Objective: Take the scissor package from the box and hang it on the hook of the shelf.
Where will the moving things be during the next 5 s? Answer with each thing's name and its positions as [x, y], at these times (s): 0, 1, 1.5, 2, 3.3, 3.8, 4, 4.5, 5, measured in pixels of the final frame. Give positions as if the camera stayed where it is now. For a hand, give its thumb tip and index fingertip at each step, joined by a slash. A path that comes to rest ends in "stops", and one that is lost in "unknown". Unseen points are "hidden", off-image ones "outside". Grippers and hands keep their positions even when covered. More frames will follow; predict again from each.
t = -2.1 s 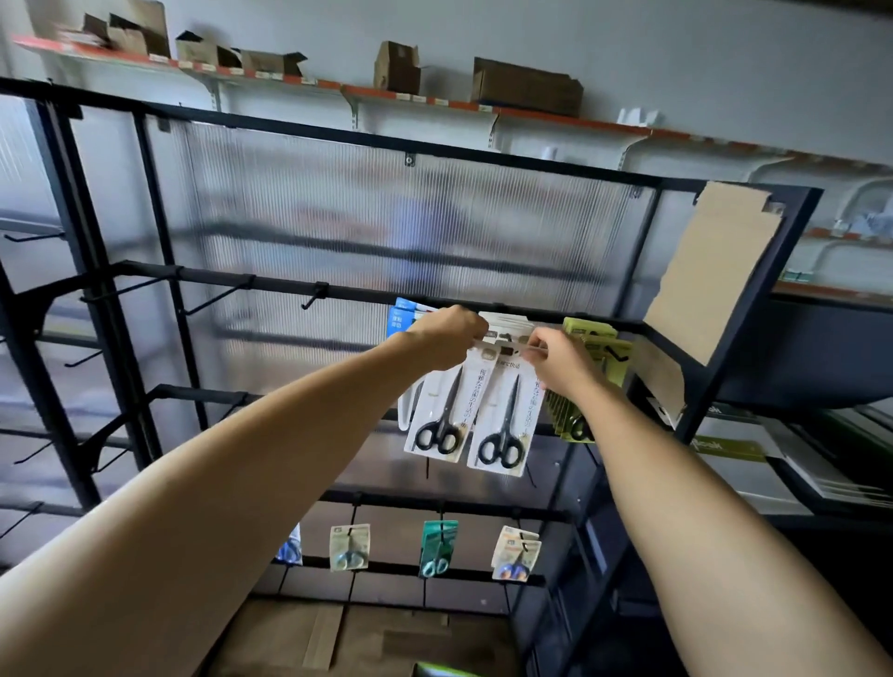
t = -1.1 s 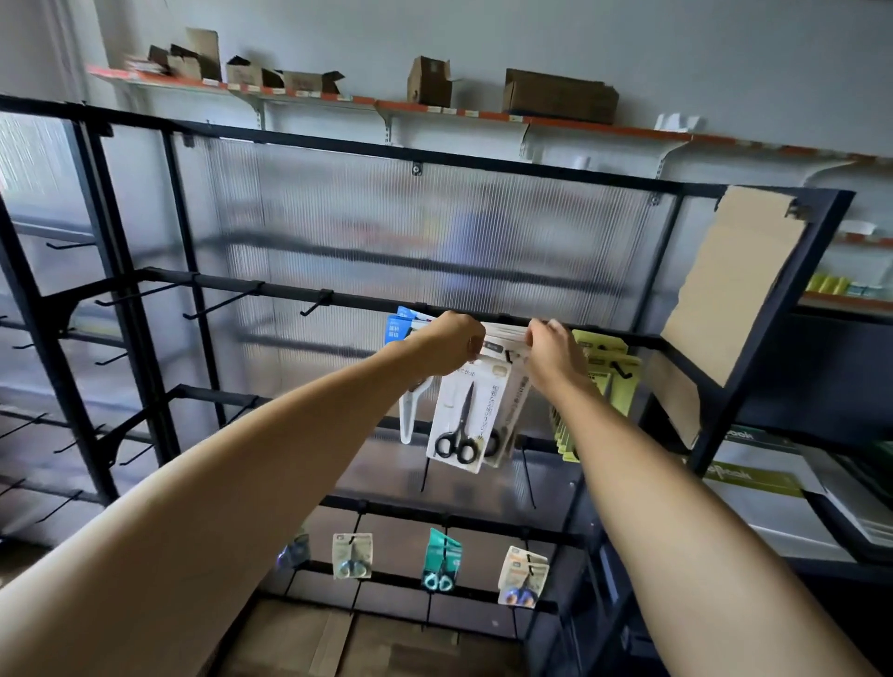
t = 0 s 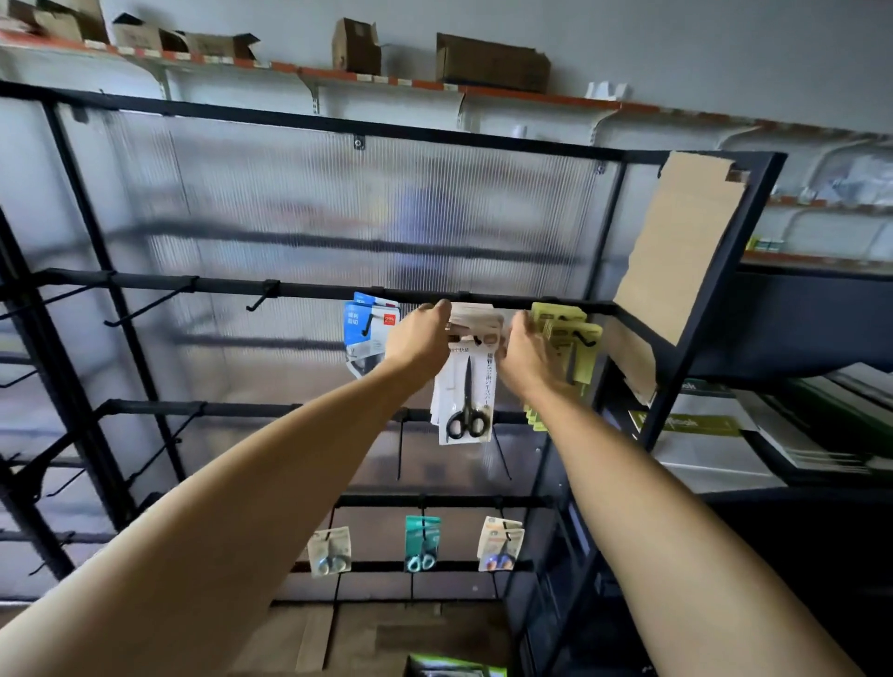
white scissor package: hidden hidden hidden hidden outside outside outside outside [588, 604]
white scissor package: hidden hidden hidden hidden outside outside outside outside [554, 575]
left hand: [436, 331]/[442, 319] [441, 583]/[447, 571] [465, 673]/[471, 666] outside outside outside outside [546, 661]/[542, 664] [566, 529]/[588, 543]
right hand: [512, 352]/[513, 329] [486, 634]/[494, 630] outside outside outside outside outside outside [624, 589]/[619, 589]

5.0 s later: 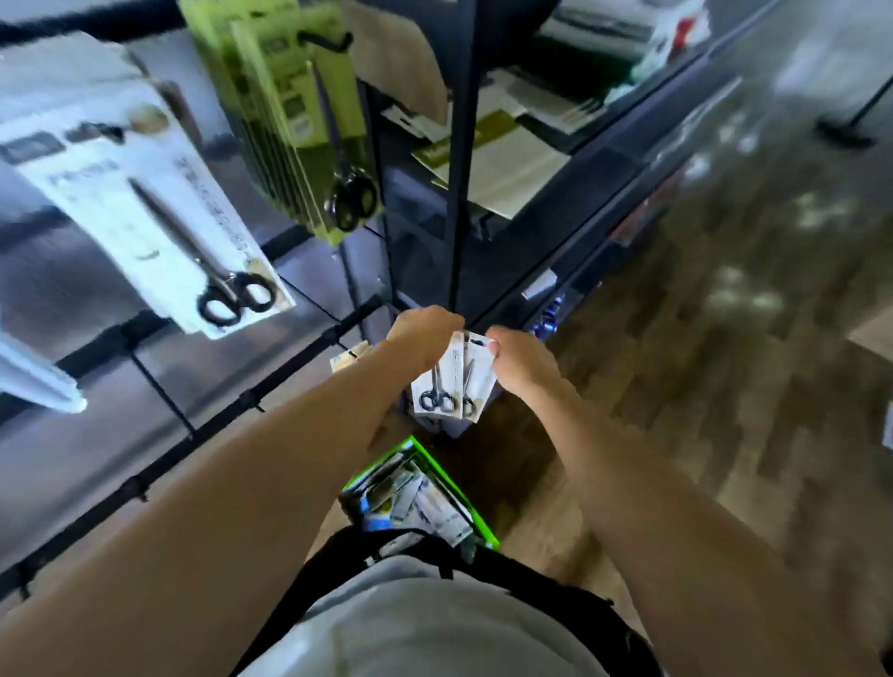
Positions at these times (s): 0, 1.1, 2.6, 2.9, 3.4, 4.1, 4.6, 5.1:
white scissor package: [477, 377] [108, 492] [71, 365] [227, 263] [212, 268] [188, 251] [216, 235] [154, 260]
white scissor package: [438, 377] outside outside [3, 316] [47, 311] [105, 317] [101, 326] outside
left hand: [426, 330]/[450, 326] outside outside outside outside outside outside outside
right hand: [500, 343]/[494, 345] outside outside [157, 109]/[159, 136] [142, 99]/[152, 123] [129, 87]/[117, 65] [140, 154]/[57, 142] outside

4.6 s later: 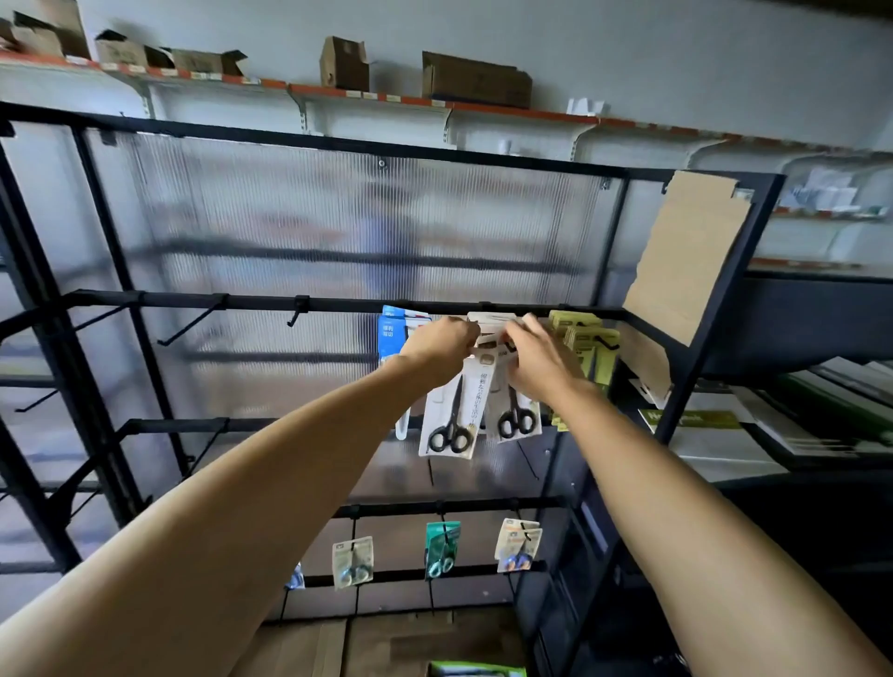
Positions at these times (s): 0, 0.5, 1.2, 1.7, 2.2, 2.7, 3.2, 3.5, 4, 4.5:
white scissor package: [515, 394] [487, 391] stops
white scissor package: [455, 405] [400, 429] [274, 410] [185, 396] [199, 384] [213, 358] [227, 372] stops
left hand: [450, 341]/[463, 348] [363, 348]/[377, 339] [190, 323]/[199, 310] [100, 303]/[112, 299] [128, 326]/[143, 317] [157, 327]/[169, 322] [181, 416]/[198, 411] [249, 503]/[267, 502] [398, 636]/[409, 630] outside
right hand: [519, 358]/[502, 347] [412, 361]/[410, 372] [270, 344]/[264, 356] [175, 325]/[180, 340] [207, 328]/[204, 340] [222, 310]/[242, 318] [234, 430]/[251, 424] [285, 533]/[307, 525] outside outside

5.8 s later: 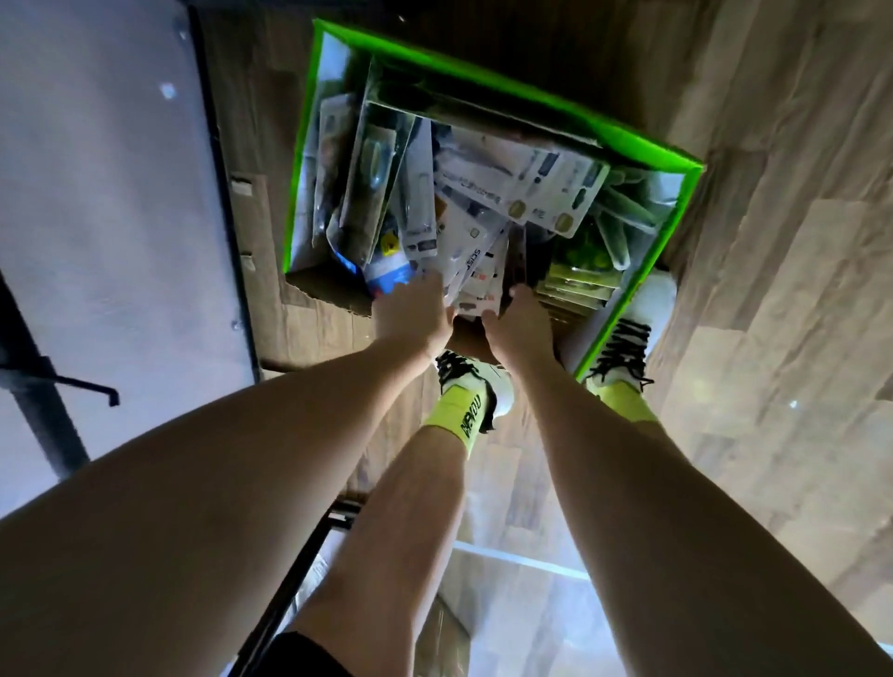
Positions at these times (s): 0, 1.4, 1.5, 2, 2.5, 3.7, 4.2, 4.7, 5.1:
white scissor package: [449, 258] [303, 374] [211, 436] hidden hidden hidden hidden hidden hidden

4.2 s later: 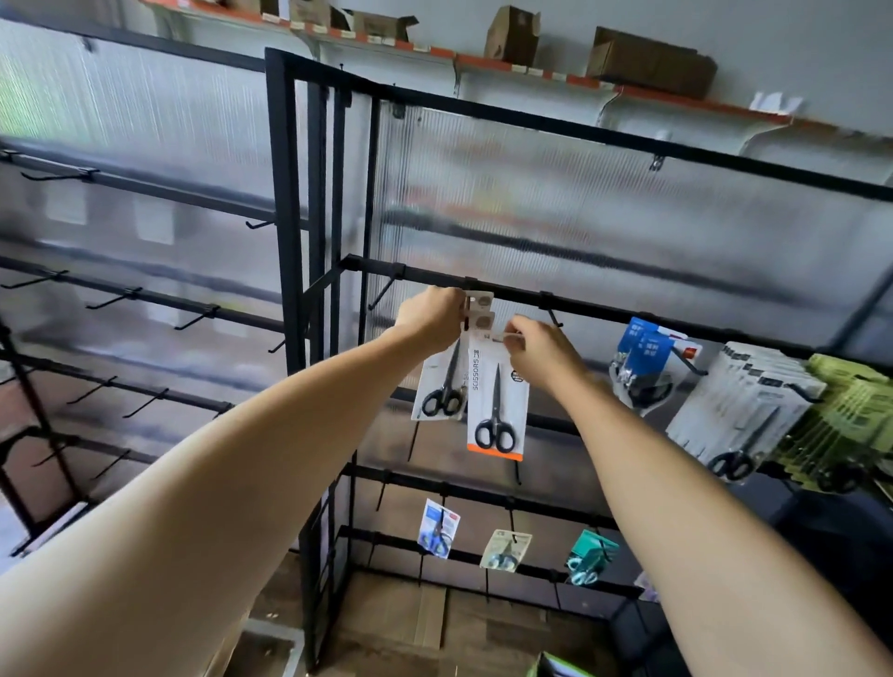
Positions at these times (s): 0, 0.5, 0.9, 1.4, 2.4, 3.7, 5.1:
white scissor package with orange stripe: [497, 398] [505, 395] [537, 392] [557, 377] [536, 354] [543, 359] [543, 359]
left hand: [448, 307]/[454, 315] [463, 287]/[462, 286] [529, 303]/[537, 306] [541, 306]/[546, 303] [522, 312]/[528, 310] [671, 651]/[671, 639] outside
right hand: [515, 341]/[509, 344] [524, 340]/[521, 349] [567, 332]/[563, 341] [580, 320]/[580, 330] [566, 330]/[567, 324] outside outside

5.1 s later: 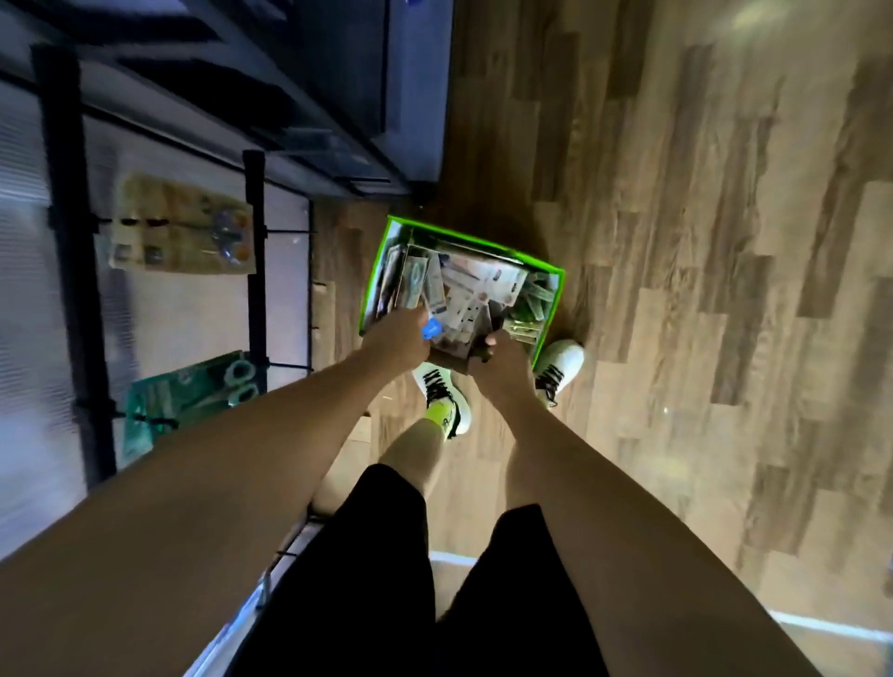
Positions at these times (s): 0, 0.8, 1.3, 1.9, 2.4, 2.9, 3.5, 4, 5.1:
white scissor package with black label: [481, 276] [479, 275] [477, 279] [488, 286] [406, 240] [174, 13] hidden hidden hidden
white scissor package: [460, 324] [466, 314] [463, 310] [455, 303] [339, 274] outside hidden hidden hidden
left hand: [424, 340]/[423, 320] [459, 312]/[457, 303] [453, 309]/[452, 296] [435, 305]/[451, 289] [292, 233]/[319, 212] unknown
right hand: [478, 358]/[491, 332] [490, 298]/[495, 292] [502, 299]/[504, 302] [522, 308]/[512, 295] [442, 198]/[427, 181] unknown

